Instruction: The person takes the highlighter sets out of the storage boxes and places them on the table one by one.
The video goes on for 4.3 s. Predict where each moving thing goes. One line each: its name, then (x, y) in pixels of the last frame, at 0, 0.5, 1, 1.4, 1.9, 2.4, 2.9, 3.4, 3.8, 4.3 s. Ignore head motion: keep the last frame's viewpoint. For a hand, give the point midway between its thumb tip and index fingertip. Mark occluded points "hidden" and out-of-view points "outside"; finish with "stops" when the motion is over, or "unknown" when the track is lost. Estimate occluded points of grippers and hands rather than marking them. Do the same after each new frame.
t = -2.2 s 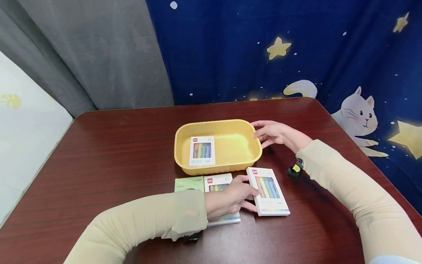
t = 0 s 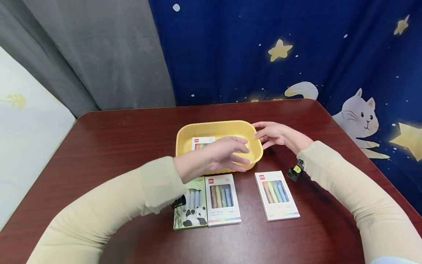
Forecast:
white highlighter set box: (204, 150) (204, 150) (204, 150) (204, 150) (204, 150) (207, 153) (218, 152) (231, 151) (237, 150) (238, 149)
left hand: (245, 147) (216, 126) (200, 129) (194, 135) (194, 137) (197, 138) (199, 134) (209, 137) (216, 138) (222, 140)

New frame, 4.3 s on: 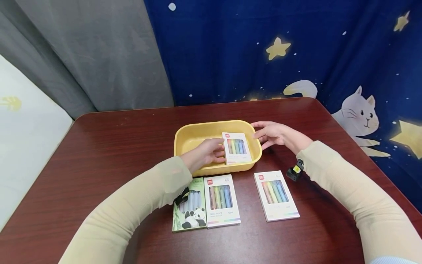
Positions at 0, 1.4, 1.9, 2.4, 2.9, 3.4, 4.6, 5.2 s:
white highlighter set box: (237, 149) (245, 144) (253, 190) (248, 204) (246, 196) (250, 195) (253, 200) (254, 199)
left hand: (220, 140) (227, 140) (235, 182) (230, 197) (230, 192) (235, 190) (239, 196) (257, 224)

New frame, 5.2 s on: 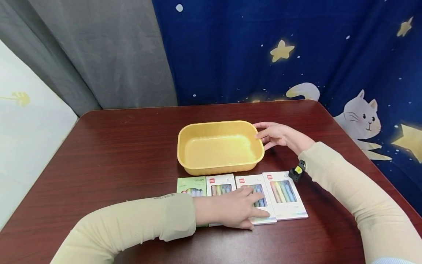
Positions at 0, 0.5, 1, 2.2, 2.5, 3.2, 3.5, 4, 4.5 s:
left hand: (259, 223) (259, 220) (258, 211) (185, 147) (186, 147) unknown
right hand: (250, 131) (250, 132) (250, 132) (256, 131) (266, 152) (271, 196) (271, 194) (270, 186) (268, 185)

